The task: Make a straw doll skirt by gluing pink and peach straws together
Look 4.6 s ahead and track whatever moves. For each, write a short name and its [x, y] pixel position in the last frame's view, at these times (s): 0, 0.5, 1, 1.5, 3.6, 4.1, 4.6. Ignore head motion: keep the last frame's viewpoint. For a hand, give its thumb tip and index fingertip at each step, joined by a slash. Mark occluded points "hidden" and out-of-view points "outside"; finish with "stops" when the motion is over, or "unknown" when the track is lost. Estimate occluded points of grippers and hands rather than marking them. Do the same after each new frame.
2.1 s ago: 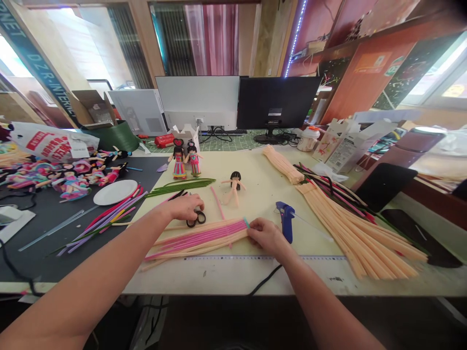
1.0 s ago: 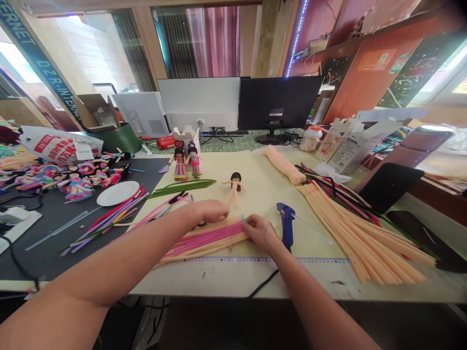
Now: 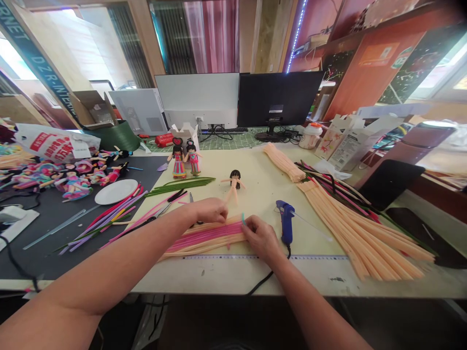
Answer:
pink and peach straw bundle with teal band: [208, 237] [216, 238] [229, 231] [236, 242] [223, 237] [226, 230] [224, 208]
left hand: [222, 222]/[222, 224] [226, 225]/[218, 221] [232, 218]/[233, 213] [228, 229]/[229, 225] [214, 221]/[215, 219] unknown
right hand: [245, 226]/[247, 231] [249, 216]/[251, 220] [247, 214]/[238, 214] [235, 221]/[236, 227] unknown

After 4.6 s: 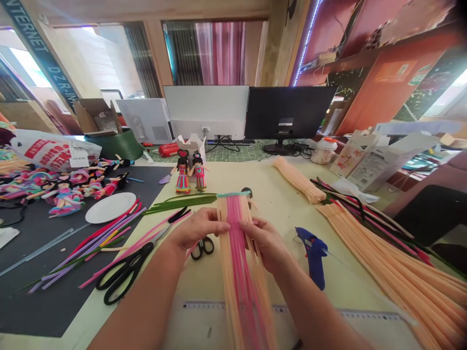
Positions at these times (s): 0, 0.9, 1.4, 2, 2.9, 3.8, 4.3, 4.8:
pink and peach straw bundle with teal band: [238, 245] [236, 242] [241, 244] [244, 241] [243, 243] [238, 245] [232, 245] [212, 264]
left hand: [231, 229]/[232, 230] [239, 216]/[240, 219] [237, 215]/[236, 215] [234, 211]/[237, 214] [231, 209]/[235, 217] [237, 218]/[236, 220] [234, 215]/[231, 220] [230, 237]/[217, 242]
right hand: [240, 222]/[236, 227] [244, 219]/[239, 218] [246, 218]/[242, 216] [251, 217]/[250, 218] [249, 218]/[246, 215] [245, 219]/[246, 225] [244, 221]/[249, 233] [247, 223]/[244, 221]

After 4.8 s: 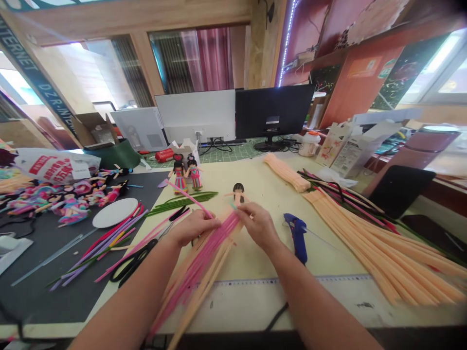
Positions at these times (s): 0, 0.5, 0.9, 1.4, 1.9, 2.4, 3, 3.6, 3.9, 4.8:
pink and peach straw bundle with teal band: [210, 247] [199, 273] [207, 271] [205, 275] [194, 278] [202, 274] [204, 273] [210, 268] stops
small black-handled scissors: [196, 239] [196, 239] [196, 239] [196, 239] [186, 238] [195, 229] [246, 256] [257, 275] [266, 253] [261, 244]
left hand: [224, 224]/[213, 230] [221, 246]/[216, 248] [214, 249]/[219, 244] [233, 283]/[234, 278] [231, 280]/[236, 273] [230, 281]/[234, 276] [216, 263]/[221, 258] [220, 235]/[224, 236] [218, 245]/[218, 248] [220, 249]/[220, 246]
right hand: [238, 211]/[236, 210] [243, 243]/[243, 247] [248, 250]/[249, 254] [250, 253]/[250, 251] [201, 237]/[202, 231] [208, 230]/[208, 223] [257, 259]/[251, 246] [270, 281]/[260, 269] [271, 261]/[266, 254] [260, 264]/[250, 259]

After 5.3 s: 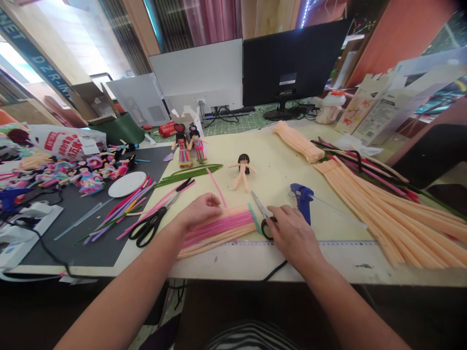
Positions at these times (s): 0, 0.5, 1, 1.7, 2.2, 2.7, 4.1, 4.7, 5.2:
pink and peach straw bundle with teal band: [215, 229] [215, 234] [210, 242] [205, 236] [205, 235] [209, 239] [212, 236] [214, 231] [210, 232]
left hand: [223, 213]/[220, 206] [227, 219]/[225, 219] [223, 221]/[221, 222] [216, 213]/[215, 212] [215, 210]/[214, 210] [219, 215]/[218, 215] [217, 243]/[226, 228] [222, 248]/[230, 237] [203, 223]/[212, 229]
right hand: [269, 219]/[266, 212] [246, 215]/[247, 217] [240, 208]/[243, 216] [239, 208]/[239, 211] [243, 212]/[242, 213] [237, 207]/[238, 209] [243, 205]/[234, 196] [243, 201]/[235, 196] [243, 197]/[234, 199]

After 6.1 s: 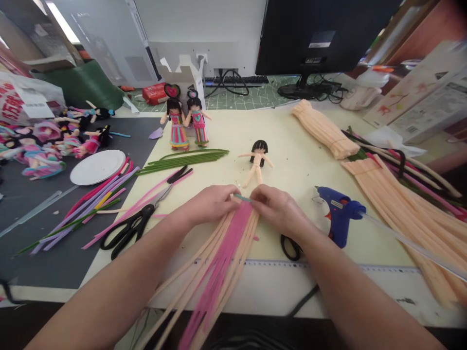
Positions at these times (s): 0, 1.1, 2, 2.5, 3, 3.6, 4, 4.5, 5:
pink and peach straw bundle with teal band: [228, 248] [234, 243] [235, 245] [236, 245] [238, 242] [242, 239] [227, 239] stops
left hand: [237, 204]/[241, 199] [243, 203]/[247, 192] [247, 206]/[249, 193] [238, 201]/[247, 191] [238, 200]/[233, 204] [242, 202]/[228, 208] [231, 208]/[228, 212] [227, 204]/[225, 206] [225, 202]/[225, 203]
right hand: [256, 202]/[254, 203] [253, 201]/[246, 188] [249, 201]/[246, 188] [255, 199]/[248, 185] [256, 195]/[251, 185] [259, 194]/[253, 184] [271, 186]/[266, 178] [293, 221]/[284, 209] [300, 247]/[293, 231]

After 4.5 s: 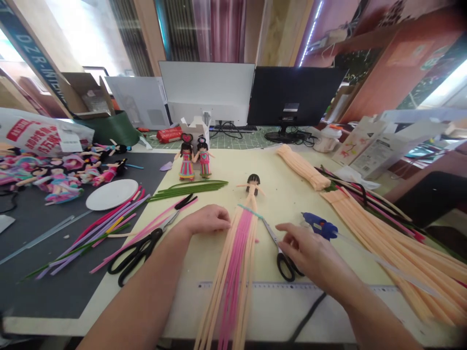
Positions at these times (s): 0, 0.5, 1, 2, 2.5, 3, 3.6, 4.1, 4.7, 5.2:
pink and peach straw bundle with teal band: [237, 255] [237, 255] [237, 255] [237, 255] [237, 255] [237, 255] [229, 261] [219, 275] [220, 263] [238, 258]
small black-handled scissors: [280, 253] [281, 253] [286, 270] [282, 265] stops
blue hot glue gun: [321, 227] [321, 227] [321, 227] [321, 227] [321, 227] [321, 227] [325, 235] [356, 265] [318, 266] [345, 270]
left hand: [228, 226]/[226, 228] [227, 224]/[226, 226] [221, 221]/[221, 223] [220, 222]/[219, 226] [220, 221]/[217, 217] [223, 218]/[225, 219] [233, 285]/[245, 263] [221, 252]/[219, 247] [222, 236]/[221, 232] [235, 236]/[241, 233]
right hand: [283, 240]/[276, 230] [292, 266]/[285, 252] [296, 288]/[280, 268] [283, 274]/[269, 260] [289, 270]/[290, 264] [298, 276]/[294, 277] [316, 244]/[316, 239] [333, 268]/[324, 264] [303, 263]/[290, 255] [329, 265]/[311, 259]

